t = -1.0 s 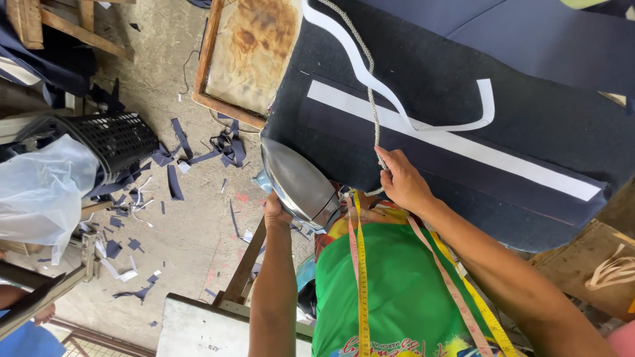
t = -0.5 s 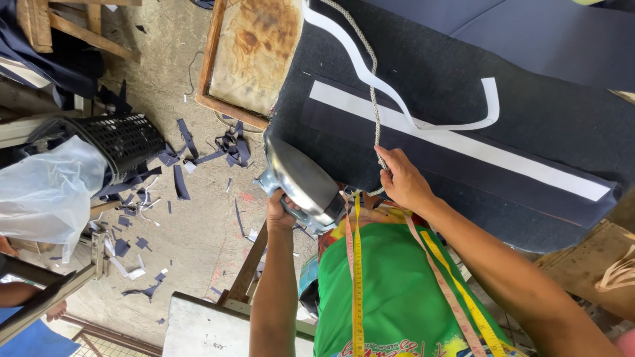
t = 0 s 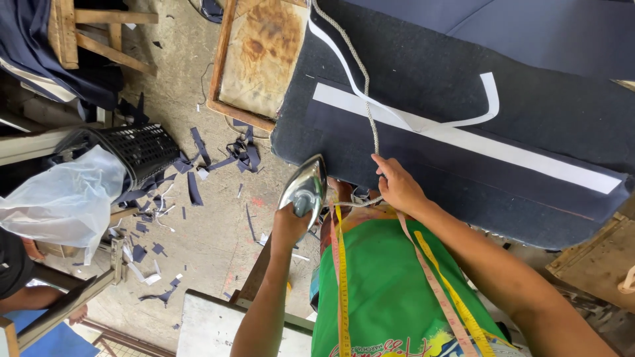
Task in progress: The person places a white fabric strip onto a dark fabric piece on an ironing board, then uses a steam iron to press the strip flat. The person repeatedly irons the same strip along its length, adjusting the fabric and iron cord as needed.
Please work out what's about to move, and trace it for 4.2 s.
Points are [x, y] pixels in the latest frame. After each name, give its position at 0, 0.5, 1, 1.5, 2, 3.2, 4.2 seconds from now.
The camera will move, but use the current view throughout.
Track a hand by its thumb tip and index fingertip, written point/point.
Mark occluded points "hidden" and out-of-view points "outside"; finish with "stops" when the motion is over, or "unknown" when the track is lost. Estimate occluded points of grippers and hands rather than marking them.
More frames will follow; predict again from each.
silver steam iron: [304, 190] [334, 190] [336, 202] [344, 205] [296, 180] [350, 88] [339, 99]
braided gray iron cord: [373, 125] [389, 125] [395, 131] [401, 131] [425, 113] [414, 104] [326, 72]
curled white fabric strip: [376, 103] [376, 103] [376, 103] [376, 103] [376, 103] [376, 103] [348, 61]
left hand: [314, 213]/[303, 214] [345, 220]/[332, 214] [351, 229]/[335, 219] [356, 231]/[342, 221] [315, 193]/[298, 189] [356, 113]/[352, 90] [302, 114]/[307, 102]
right hand: [383, 180]/[373, 156] [397, 179]/[389, 154] [410, 180]/[407, 151] [418, 179]/[413, 152] [417, 156]/[419, 147] [397, 144]/[391, 136] [350, 85]/[364, 49]

